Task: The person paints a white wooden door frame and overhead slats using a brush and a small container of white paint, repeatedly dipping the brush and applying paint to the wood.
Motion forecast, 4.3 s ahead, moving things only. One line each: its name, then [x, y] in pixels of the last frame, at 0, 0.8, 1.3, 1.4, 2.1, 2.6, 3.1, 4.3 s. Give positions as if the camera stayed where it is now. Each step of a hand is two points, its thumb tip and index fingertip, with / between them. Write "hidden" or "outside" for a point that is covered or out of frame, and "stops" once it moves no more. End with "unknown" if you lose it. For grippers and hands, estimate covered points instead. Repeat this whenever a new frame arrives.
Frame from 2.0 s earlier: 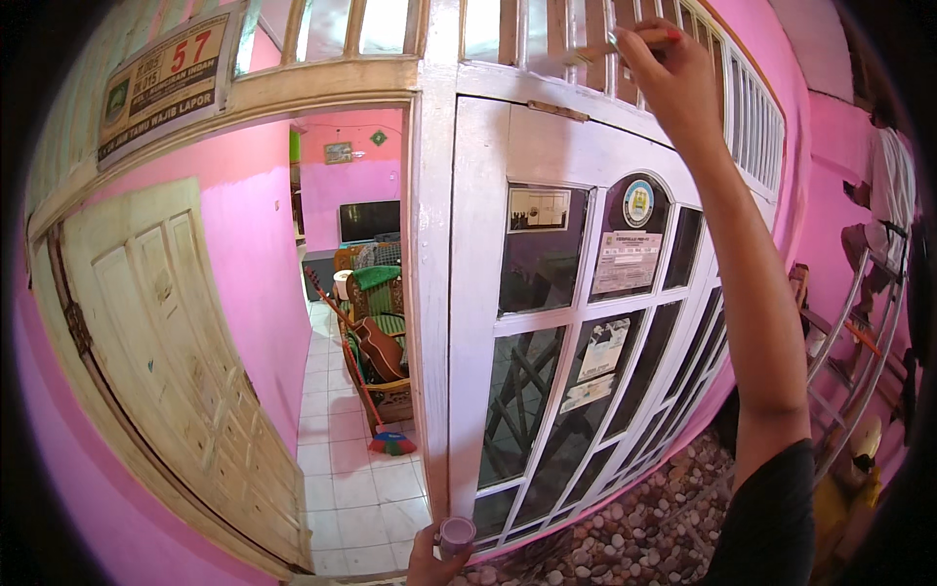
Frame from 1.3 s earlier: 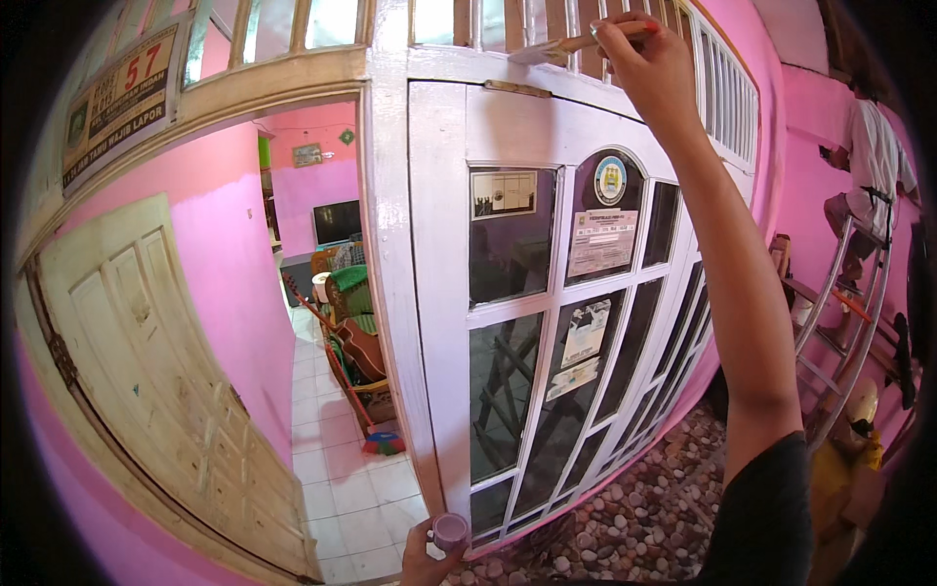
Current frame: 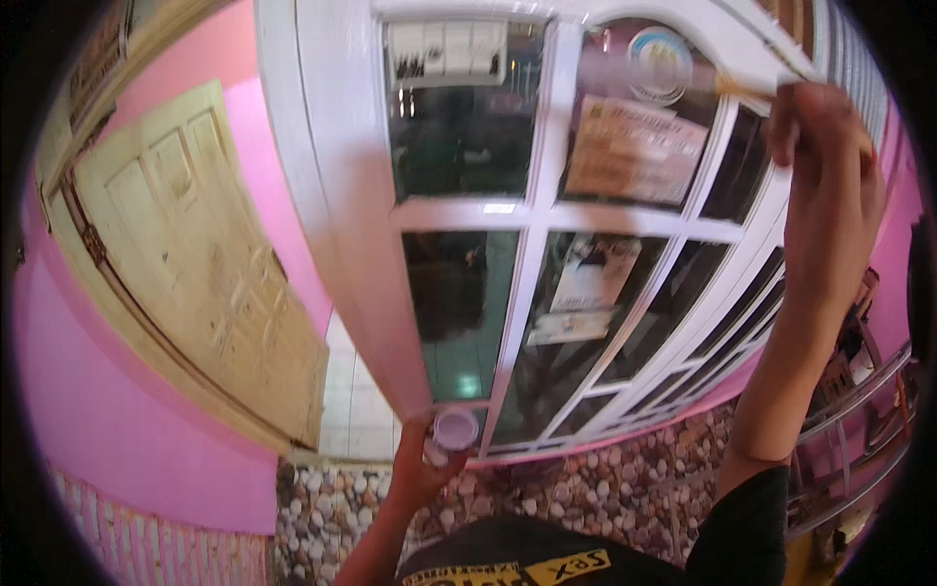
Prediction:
wooden paintbrush with red tip: [750, 92] [484, 407] [507, 391] [515, 389] [534, 400] [524, 394] [632, 204] outside
small plastic paint cup: [454, 432] [459, 414] [459, 415] [460, 414] [471, 420] [457, 412] [440, 411] [428, 434]
left hand: [470, 452]/[440, 414] [464, 437]/[447, 395] [466, 438]/[447, 396] [468, 438]/[448, 395] [477, 444]/[458, 402] [473, 437]/[445, 393] [460, 433]/[429, 393] [445, 454]/[417, 411]
right hand: [809, 105]/[784, 109] [480, 415]/[491, 401] [514, 382]/[522, 382] [529, 370]/[531, 378] [560, 376]/[556, 388] [557, 374]/[549, 381] [707, 221]/[690, 236] unknown

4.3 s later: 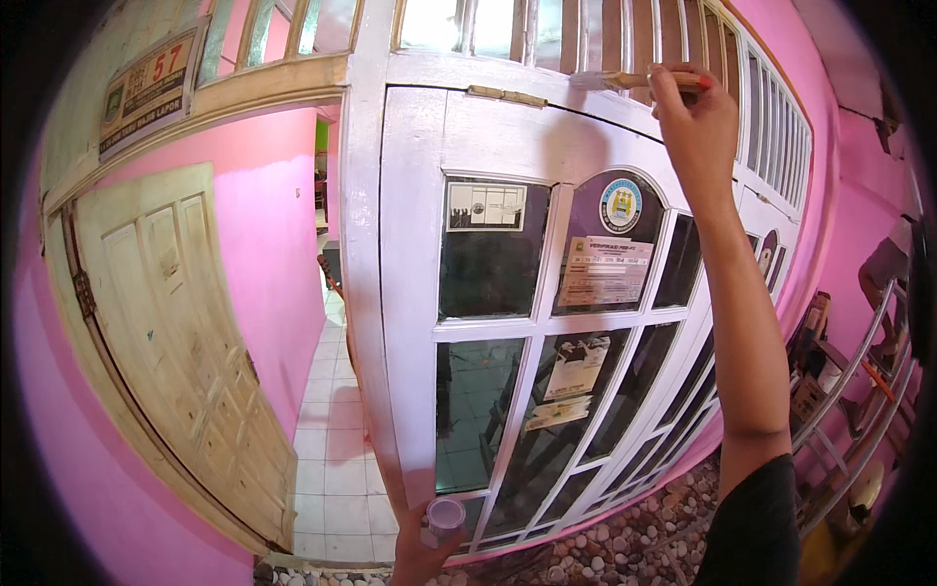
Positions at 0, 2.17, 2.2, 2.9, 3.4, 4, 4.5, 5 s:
wooden paintbrush with red tip: [641, 81] [591, 65] [565, 51] [576, 41] [675, 116] [713, 145] [752, 162] [747, 162]
small plastic paint cup: [445, 517] [460, 516] [460, 516] [451, 517] [452, 521] [465, 521] [469, 522] [480, 517]
left hand: [463, 532]/[432, 499] [472, 531]/[445, 499] [471, 532]/[445, 499] [461, 533]/[436, 499] [468, 539]/[442, 504] [479, 538]/[455, 506] [484, 537]/[457, 507] [496, 533]/[471, 500]
right hand: [651, 66]/[648, 71] [585, 56]/[594, 52] [573, 46]/[579, 48] [605, 21]/[594, 35] [694, 108]/[688, 114] [724, 138]/[722, 144] [762, 152]/[758, 158] [758, 156]/[756, 156]

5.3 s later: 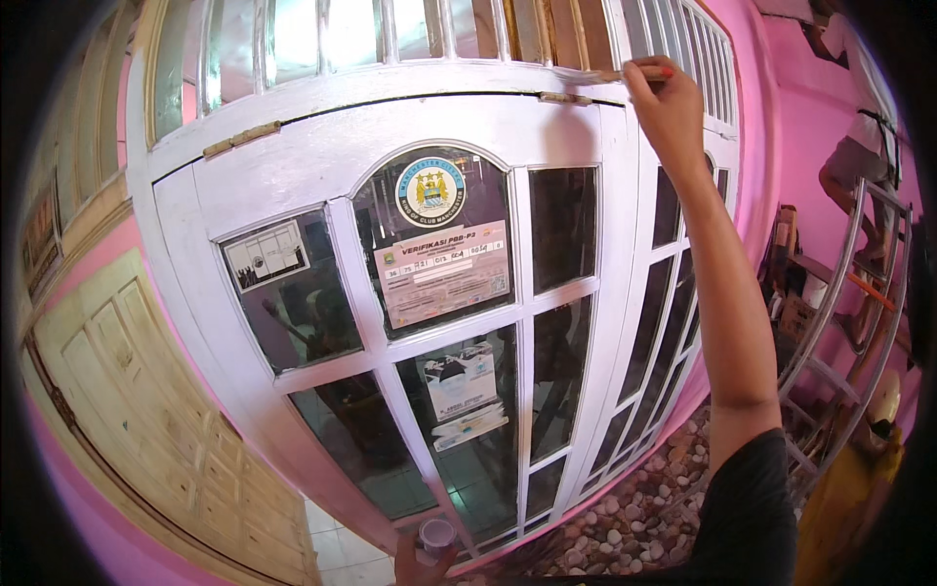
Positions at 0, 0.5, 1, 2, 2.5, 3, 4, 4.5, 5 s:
wooden paintbrush with red tip: [616, 76] [631, 93] [603, 111] [612, 138] [628, 144] [600, 137] [560, 139] [511, 145] [284, 150]
small plastic paint cup: [436, 536] [459, 530] [473, 529] [460, 540] [475, 527] [491, 525] [486, 525] [466, 539] [429, 553]
left hand: [457, 551]/[424, 524] [478, 540]/[447, 518] [493, 540]/[460, 519] [480, 552]/[453, 524] [499, 538]/[465, 516] [514, 533]/[476, 512] [507, 535]/[471, 512] [482, 551]/[447, 530] [451, 563]/[409, 543]
right hand: [627, 65]/[630, 67] [649, 87]/[642, 91] [622, 110]/[621, 111] [617, 157]/[622, 143] [628, 164]/[635, 151] [603, 163]/[613, 145] [571, 162]/[581, 144] [530, 176]/[533, 156] [300, 183]/[298, 153]

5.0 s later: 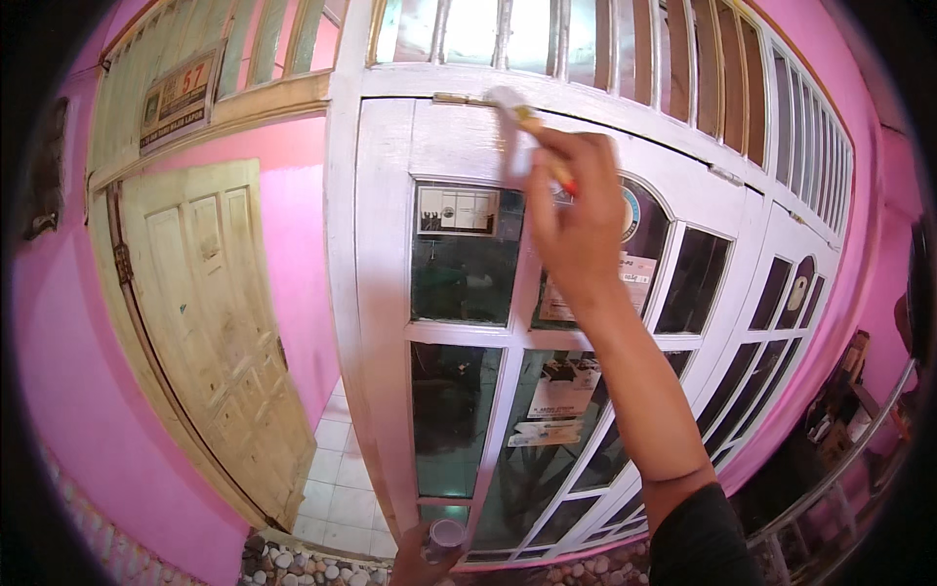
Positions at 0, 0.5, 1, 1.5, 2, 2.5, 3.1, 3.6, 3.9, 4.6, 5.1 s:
wooden paintbrush with red tip: [533, 130] [546, 137] [536, 140] [527, 144] [515, 143] [514, 145] [504, 125] [501, 113] [580, 132] [748, 213] [810, 242]
small plastic paint cup: [447, 536] [449, 531] [441, 533] [440, 531] [440, 531] [437, 532] [438, 530] [435, 531] [437, 532] [464, 530] [530, 520]
left hand: [463, 553]/[432, 521] [461, 550]/[435, 517] [456, 552]/[429, 516] [454, 550]/[427, 517] [454, 549]/[428, 516] [453, 549]/[423, 518] [451, 549]/[423, 513] [448, 550]/[418, 514] [451, 551]/[423, 516] [477, 550]/[456, 516] [549, 535]/[523, 508]
right hand: [537, 164]/[545, 139] [543, 168]/[552, 143] [532, 184]/[536, 138] [523, 199]/[522, 152] [531, 195]/[534, 149] [528, 202]/[512, 156] [519, 155]/[530, 130] [527, 125]/[529, 114] [599, 140]/[599, 128] [769, 234]/[763, 221] [821, 256]/[817, 252]

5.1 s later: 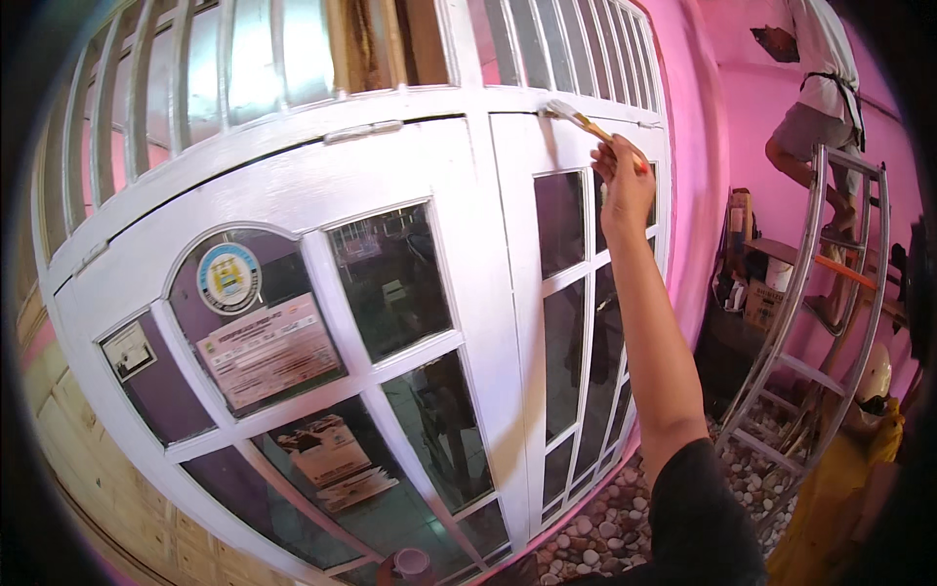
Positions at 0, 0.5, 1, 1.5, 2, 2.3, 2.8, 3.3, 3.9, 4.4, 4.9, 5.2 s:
wooden paintbrush with red tip: [597, 133] [586, 127] [601, 116] [598, 121] [581, 124] [620, 123] [598, 125] [591, 125] [581, 136] [621, 130] [612, 146] [571, 170]
small plastic paint cup: [411, 564] [449, 546] [461, 534] [466, 534] [467, 532] [467, 532] [470, 534] [466, 537] [466, 535] [467, 538] [468, 543] [468, 547]
left hand: [436, 573]/[402, 554] [468, 555]/[431, 537] [481, 544]/[447, 526] [488, 545]/[452, 525] [490, 541]/[455, 522] [492, 541]/[456, 521] [492, 540]/[456, 521] [487, 544]/[451, 527] [489, 544]/[452, 525] [489, 547]/[453, 528] [491, 551]/[454, 533] [488, 556]/[452, 540]
right hand: [619, 143]/[614, 140] [611, 131]/[604, 130] [624, 109]/[619, 113] [614, 115]/[616, 127] [588, 116]/[589, 128] [630, 115]/[632, 126] [617, 120]/[613, 133] [614, 122]/[610, 132] [593, 138]/[591, 139] [630, 130]/[630, 133] [625, 149]/[624, 151] [594, 175]/[596, 175]

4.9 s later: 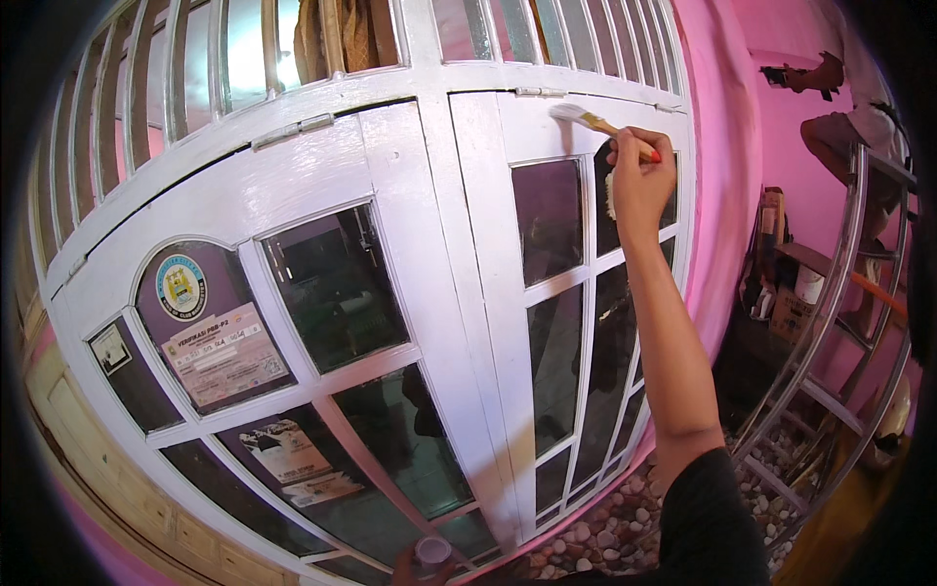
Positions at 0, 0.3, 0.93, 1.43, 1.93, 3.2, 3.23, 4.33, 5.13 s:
wooden paintbrush with red tip: [606, 129] [548, 158] [506, 413] [468, 113] [486, 109] [485, 108] [489, 98] outside hidden
small plastic paint cup: [432, 554] [434, 557] [435, 573] outside outside outside outside outside hidden
left hand: [454, 565]/[420, 542] [452, 569]/[419, 547] [457, 585]/[422, 567] outside outside outside outside outside outside
right hand: [622, 132]/[622, 134] [576, 164]/[581, 164] [536, 418]/[536, 410] [493, 117]/[495, 111] [486, 111]/[496, 107] [487, 111]/[489, 105] [487, 110]/[489, 104] outside [519, 579]/[519, 583]

